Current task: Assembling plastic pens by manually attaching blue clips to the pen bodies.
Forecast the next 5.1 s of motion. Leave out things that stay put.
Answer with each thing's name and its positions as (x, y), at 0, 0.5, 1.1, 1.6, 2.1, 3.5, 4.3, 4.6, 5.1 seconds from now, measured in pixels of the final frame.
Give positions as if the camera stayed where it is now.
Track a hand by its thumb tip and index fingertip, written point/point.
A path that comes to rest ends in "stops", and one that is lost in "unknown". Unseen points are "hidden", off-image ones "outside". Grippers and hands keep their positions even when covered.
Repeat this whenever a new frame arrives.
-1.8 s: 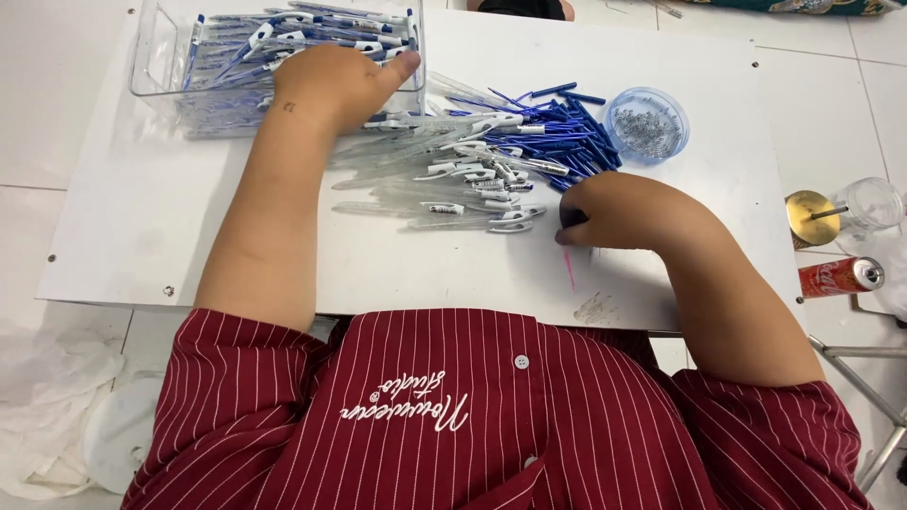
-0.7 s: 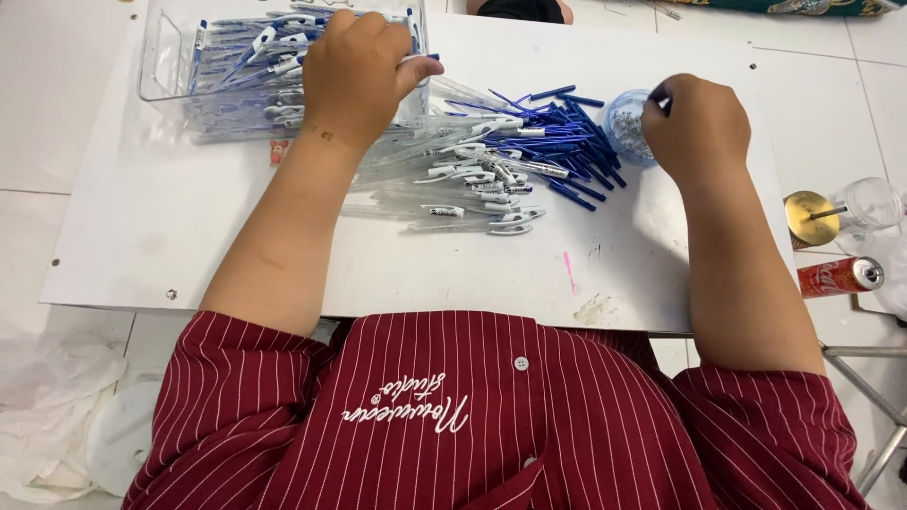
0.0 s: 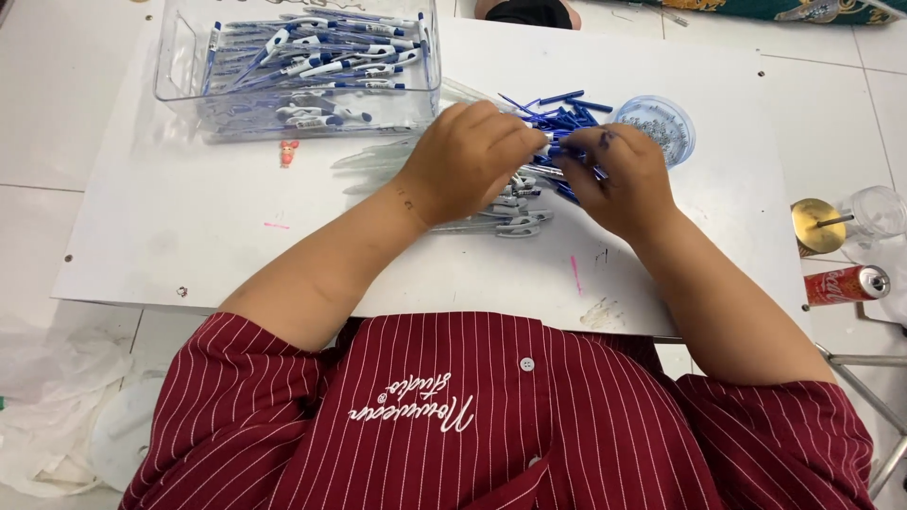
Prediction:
clear pen with white clip: (540, 144) (543, 160) hidden hidden hidden (490, 119) (505, 121) (487, 118) hidden
left hand: (528, 146)/(537, 140) (524, 155)/(538, 151) (520, 136)/(543, 145) (489, 122)/(529, 122) (513, 145)/(544, 144) (536, 155)/(546, 156) (512, 119)/(541, 117) (485, 135)/(520, 117) (435, 35)/(399, 16)
right hand: (564, 150)/(563, 140) (559, 161)/(555, 160) (567, 147)/(564, 153) (601, 137)/(600, 116) (560, 158)/(561, 155) (536, 178)/(538, 160) (570, 136)/(567, 124) (652, 104)/(651, 93) (656, 120)/(670, 106)

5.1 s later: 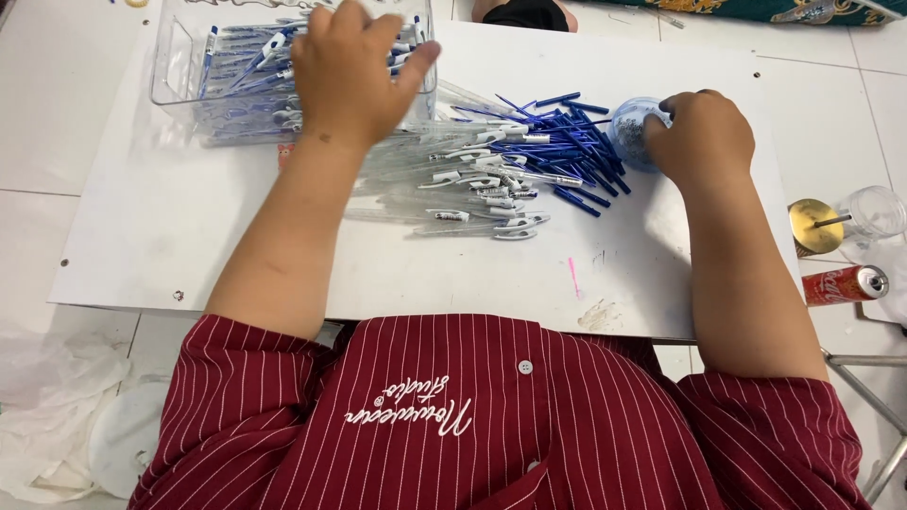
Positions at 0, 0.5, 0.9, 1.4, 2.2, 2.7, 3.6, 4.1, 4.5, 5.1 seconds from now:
clear pen with white clip: hidden hidden (417, 62) (535, 145) (537, 159) hidden hidden (494, 114) (506, 109) (525, 100)
thin blue ink refill: hidden hidden hidden hidden hidden hidden hidden (554, 110) (555, 130) hidden
blue plastic pen plunger: hidden hidden hidden hidden (552, 158) (578, 146) hidden hidden hidden hidden
left hand: (435, 39)/(399, 19) (428, 57)/(370, 114) (461, 73)/(413, 59) (555, 180)/(530, 156) (540, 164)/(530, 155) (527, 139)/(540, 132) (522, 146)/(532, 148) (495, 109)/(501, 104) (503, 116)/(531, 97) (560, 166)/(546, 177)
right hand: (655, 123)/(669, 109) (650, 111)/(661, 114) (650, 81)/(655, 84) (558, 150)/(552, 149) (555, 156)/(554, 163) (594, 130)/(594, 132) (567, 156)/(561, 150) (608, 117)/(609, 115) (577, 128)/(580, 118) (580, 133)/(553, 174)

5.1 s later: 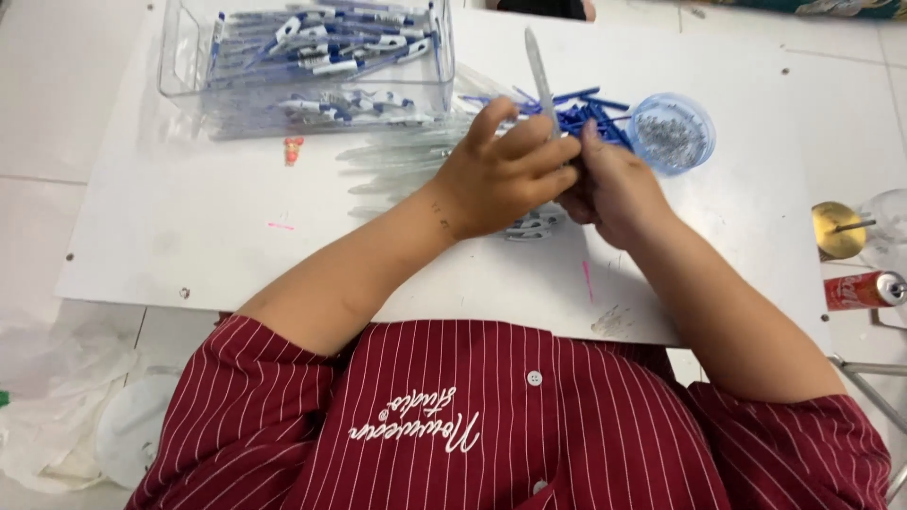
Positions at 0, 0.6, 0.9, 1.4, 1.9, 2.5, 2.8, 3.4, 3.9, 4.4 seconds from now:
clear pen with white clip: (541, 88) (509, 84) (510, 99) (510, 118) hidden hidden hidden hidden hidden hidden
clear pen with white clip: hidden hidden hidden hidden hidden hidden (423, 41) (563, 161) (567, 172) hidden
left hand: (577, 158)/(561, 170) (557, 147)/(566, 140) (555, 149)/(576, 138) (493, 138)/(522, 126) (427, 34)/(395, 25) (426, 42)/(372, 105) (455, 59)/(416, 21) (573, 173)/(555, 154) (576, 182)/(561, 168) (549, 142)/(545, 132)
right hand: (598, 123)/(568, 166) (583, 142)/(556, 141) (582, 161)/(563, 148) (704, 76)/(694, 60) (701, 87)/(707, 87) (690, 78)/(700, 100) (678, 74)/(697, 98) (579, 162)/(576, 162) (574, 169)/(569, 181) (613, 134)/(601, 150)

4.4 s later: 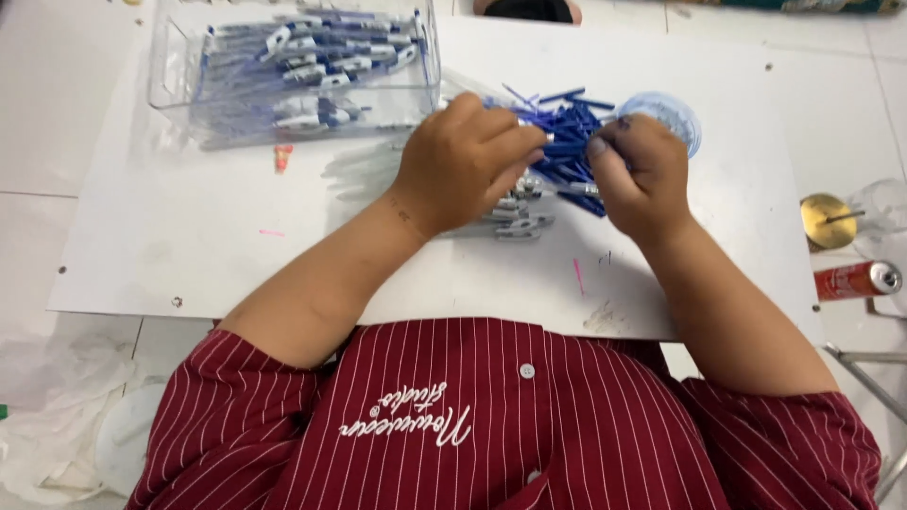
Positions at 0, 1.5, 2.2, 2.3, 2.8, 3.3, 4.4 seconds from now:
clear pen with white clip: hidden (481, 104) (518, 137) (505, 119) (486, 118) hidden hidden
left hand: (537, 148)/(533, 138) (471, 93)/(476, 93) (567, 183)/(563, 187) (558, 182)/(554, 191) (548, 166)/(557, 162) (511, 126)/(502, 110) (442, 87)/(374, 127)
right hand: (599, 139)/(588, 155) (615, 114)/(617, 117) (590, 132)/(534, 171) (590, 135)/(538, 177) (590, 125)/(557, 168) (631, 103)/(639, 107) (640, 90)/(648, 109)

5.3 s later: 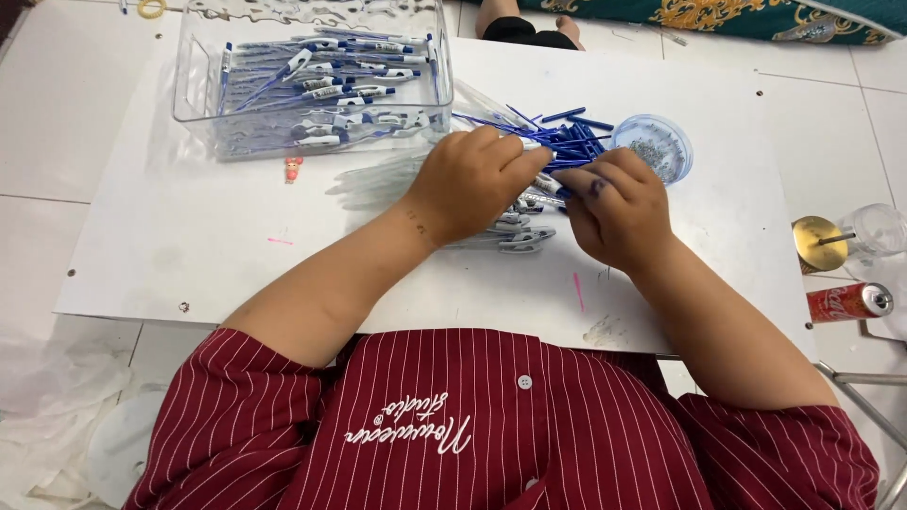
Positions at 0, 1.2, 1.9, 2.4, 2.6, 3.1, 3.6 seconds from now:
clear pen with white clip: (540, 164) (509, 129) (502, 129) (512, 133) (480, 112) (455, 97) (494, 127)
blue plastic pen plunger: (561, 166) hidden hidden hidden (603, 140) (592, 126) hidden
left hand: (536, 157)/(544, 147) (530, 152)/(568, 147) (510, 145)/(541, 140) (525, 149)/(554, 150) (478, 113)/(522, 111) (449, 107)/(493, 104) (486, 141)/(530, 146)
right hand: (572, 180)/(578, 193) (588, 158)/(568, 179) (571, 165)/(568, 153) (585, 149)/(565, 184) (634, 127)/(613, 146) (613, 136)/(609, 137) (570, 161)/(571, 152)

